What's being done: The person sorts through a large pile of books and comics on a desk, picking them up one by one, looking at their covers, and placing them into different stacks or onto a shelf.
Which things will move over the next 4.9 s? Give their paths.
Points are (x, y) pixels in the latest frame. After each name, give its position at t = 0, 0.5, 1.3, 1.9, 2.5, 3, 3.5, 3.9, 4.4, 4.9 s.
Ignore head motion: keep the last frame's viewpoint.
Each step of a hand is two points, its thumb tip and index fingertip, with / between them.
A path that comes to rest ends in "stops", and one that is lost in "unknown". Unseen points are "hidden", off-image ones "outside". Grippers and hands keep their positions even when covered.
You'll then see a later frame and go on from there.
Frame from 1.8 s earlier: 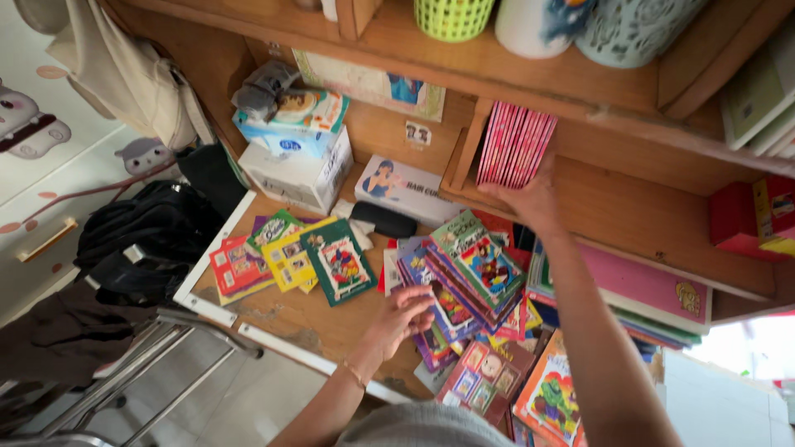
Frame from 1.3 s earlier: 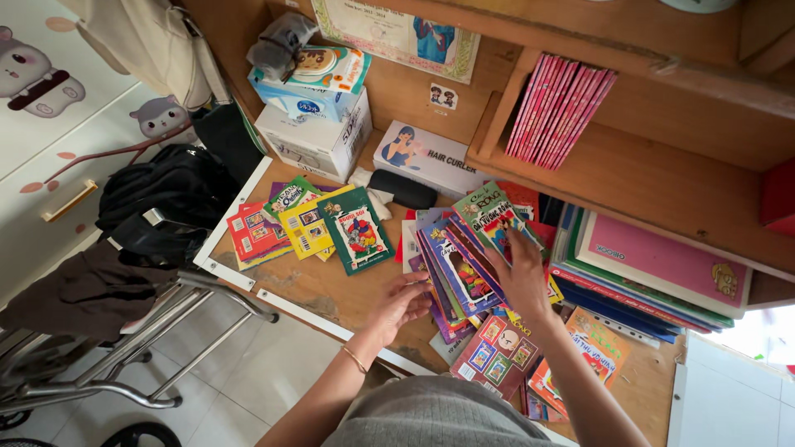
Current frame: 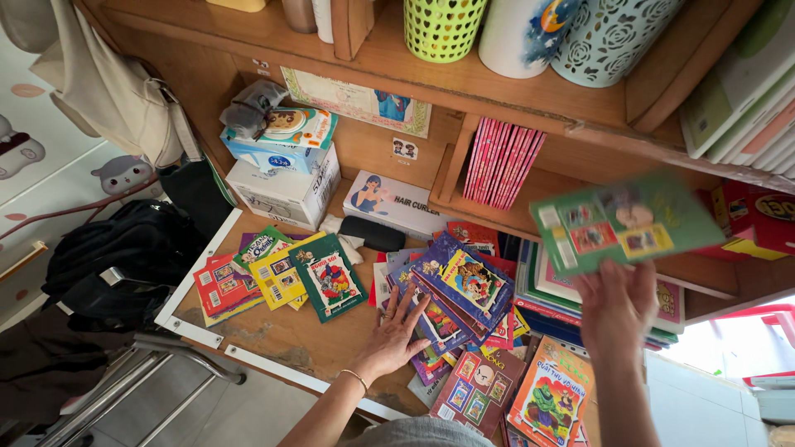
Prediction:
green comic book: (625, 223) (526, 167) (524, 168) hidden hidden hidden hidden hidden hidden hidden
dark blue comic book: (465, 279) (465, 279) (465, 279) (459, 276) (471, 290) (579, 189) (533, 169) (530, 171) hidden hidden
right hand: (607, 266)/(620, 240) (517, 210)/(527, 184) (511, 204)/(530, 177) (443, 310)/(463, 267) (493, 309)/(488, 306) (568, 216)/(569, 204) (516, 216)/(538, 176) (517, 205)/(534, 167) (562, 191)/(564, 179) (439, 320)/(464, 267)

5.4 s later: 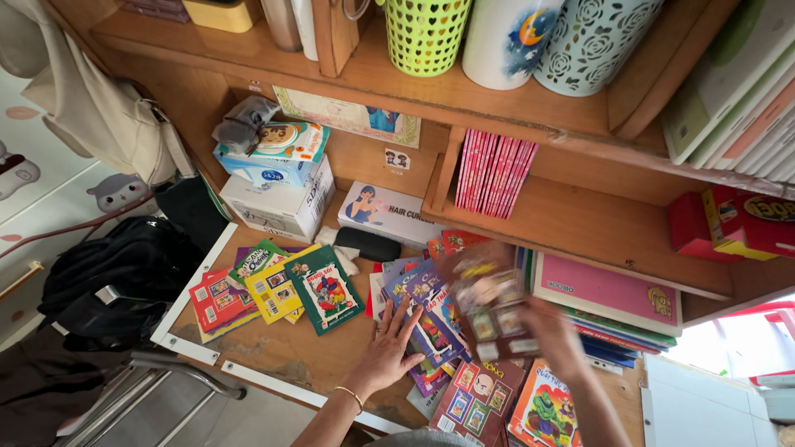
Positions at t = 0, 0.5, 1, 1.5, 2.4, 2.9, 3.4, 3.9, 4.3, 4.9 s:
brown comic book: (488, 302) (564, 194) (523, 183) (521, 183) hidden hidden hidden hidden hidden hidden
purple comic book: (442, 298) (442, 298) (442, 298) (442, 298) (439, 306) (527, 285) (535, 186) (526, 185) hidden hidden
left hand: (424, 359)/(420, 306) (422, 359)/(417, 307) (422, 361)/(416, 308) (420, 363)/(416, 310) (423, 364)/(411, 306) (420, 364)/(410, 307) (419, 366)/(408, 307) (419, 366)/(409, 308) (421, 363)/(411, 308) (396, 331)/(388, 305)
right hand: (522, 313)/(512, 304) (553, 220)/(557, 210) (513, 208)/(527, 176) (513, 214)/(526, 179) (437, 329)/(451, 293) (568, 295)/(560, 288) (524, 214)/(540, 187) (512, 215)/(534, 172) (519, 204)/(572, 168) (415, 350)/(434, 295)

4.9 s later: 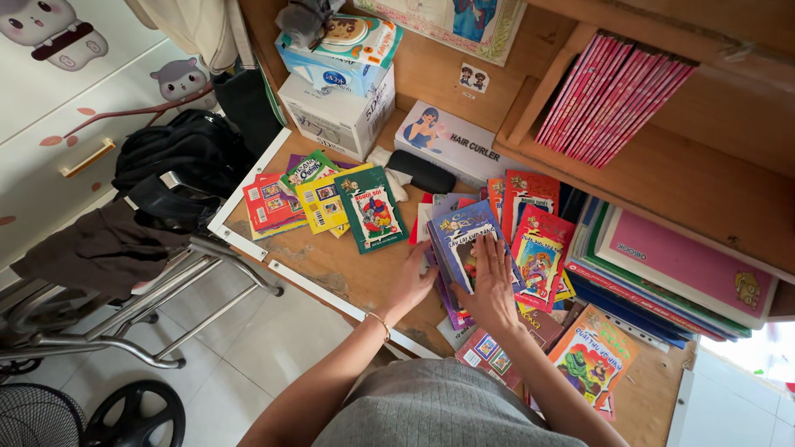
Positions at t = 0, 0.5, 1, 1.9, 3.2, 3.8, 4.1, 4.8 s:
slate blue comic book: (472, 247) (495, 246) (527, 242) (737, 131) hidden hidden hidden hidden
green and navy Chaien comic book: hidden hidden (500, 242) (482, 245) (482, 245) (515, 246) (615, 242) (648, 123)
left hand: (437, 263)/(433, 235) (463, 256)/(469, 216) (505, 249)/(496, 242) (480, 300)/(494, 245) (444, 251)/(444, 236) (478, 284)/(503, 266) (467, 279)/(471, 250) (456, 282)/(468, 253)
right hand: (454, 285)/(485, 234) (486, 276)/(510, 228) (526, 264)/(511, 244) (675, 164)/(681, 148) (514, 255)/(523, 236) (519, 261)/(525, 255) (670, 275)/(660, 256) (628, 160)/(643, 139)

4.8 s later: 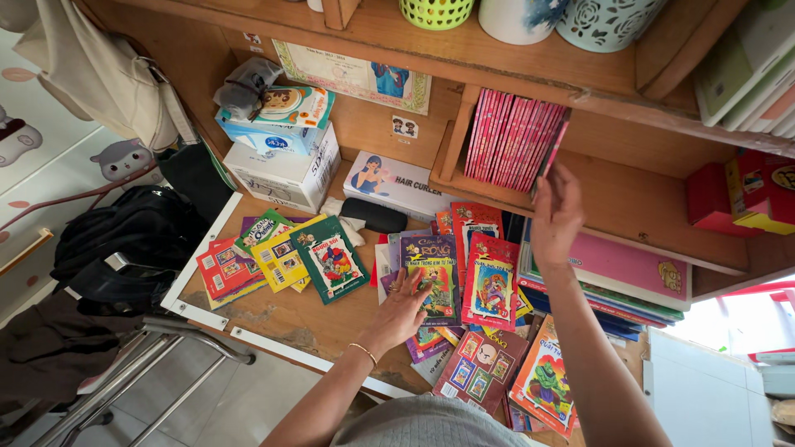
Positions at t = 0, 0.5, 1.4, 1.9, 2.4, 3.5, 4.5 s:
dark purple comic book: (430, 277) (430, 277) (445, 271) (493, 281) (612, 158) (556, 153) hidden
left hand: (423, 314)/(429, 284) (420, 317)/(429, 284) (420, 285)/(429, 272) (435, 299)/(443, 280) (423, 308)/(431, 290) stops
right hand: (542, 183)/(551, 165) (531, 189)/(552, 150) (433, 309)/(449, 269) (516, 293)/(506, 283) (603, 178)/(613, 163) (538, 186)/(559, 145) (589, 282)/(592, 283)

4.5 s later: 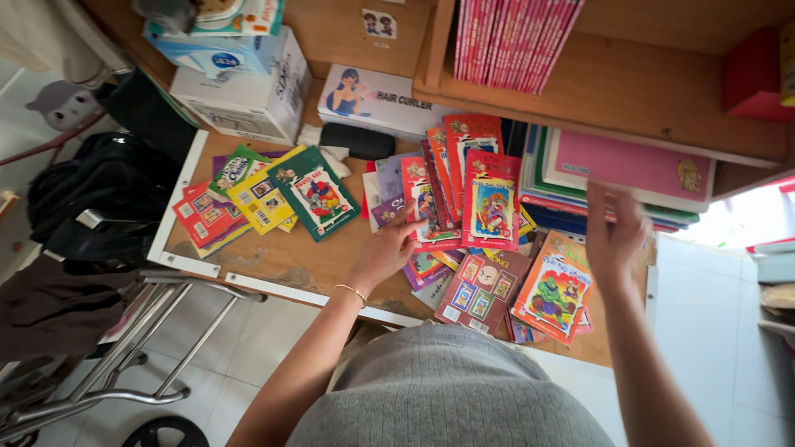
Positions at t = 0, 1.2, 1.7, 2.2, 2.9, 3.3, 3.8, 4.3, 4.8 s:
orange comic book with green monster: (555, 287) (548, 300) (614, 286) (494, 253) (471, 222) (493, 190) stops
blue comic book: hidden hidden hidden hidden (371, 220) (424, 220) (508, 207) (694, 116) (577, 44)
bright cyan comic book: hidden hidden hidden hidden (309, 214) (378, 202) (415, 189) (375, 177) (413, 201)
left hand: (414, 241)/(426, 220) (417, 246)/(427, 222) (456, 248)/(463, 233) (469, 262)/(473, 235) (342, 232)/(337, 225) (408, 225)/(397, 212) (438, 204)/(440, 198) (371, 196)/(375, 188) (401, 219)/(409, 219)
right hand: (595, 194)/(599, 195) (548, 298)/(548, 291) (633, 277)/(604, 273) (516, 226)/(478, 220) (482, 212)/(478, 206) (437, 229)/(439, 196) (522, 213)/(506, 202) (698, 169)/(707, 139) (570, 89)/(594, 52)

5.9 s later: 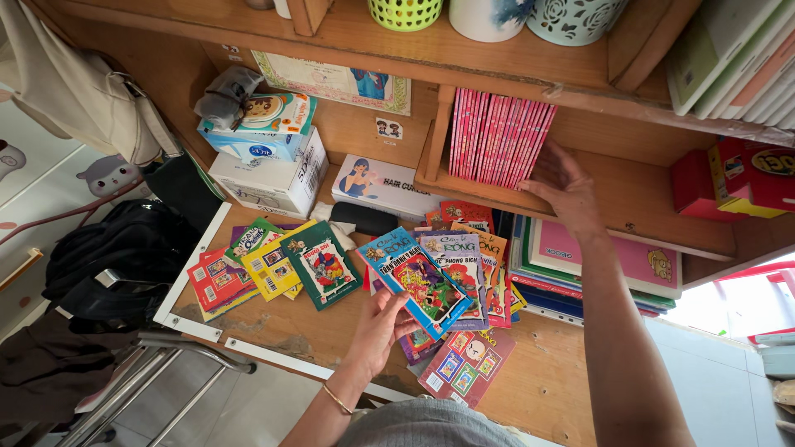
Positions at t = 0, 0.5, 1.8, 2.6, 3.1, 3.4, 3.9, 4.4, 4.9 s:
bright cyan comic book: (415, 281) (396, 262) (353, 302) stops
lavender comic book: (457, 276) (457, 276) (452, 281) (470, 274) (472, 274) (512, 284) (627, 170) (548, 150) (544, 147)
navy comic book with yellow picture: hidden hidden hidden hidden (453, 277) (441, 282) (411, 281) (411, 286) (410, 288)
left hand: (405, 292)/(412, 289) (414, 297)/(410, 284) (346, 317)/(333, 295) (446, 309)/(450, 278) (452, 295)/(453, 290) (425, 303)/(423, 293) (400, 301)/(399, 292) (403, 306)/(401, 293) (406, 305)/(402, 298)
right hand: (520, 187)/(546, 139) (502, 240)/(502, 222) (452, 303)/(460, 279) (462, 298)/(474, 276) (466, 303)/(474, 276) (550, 301)/(538, 287) (590, 208)/(612, 181) (538, 178)/(552, 151) (527, 188)/(547, 152)

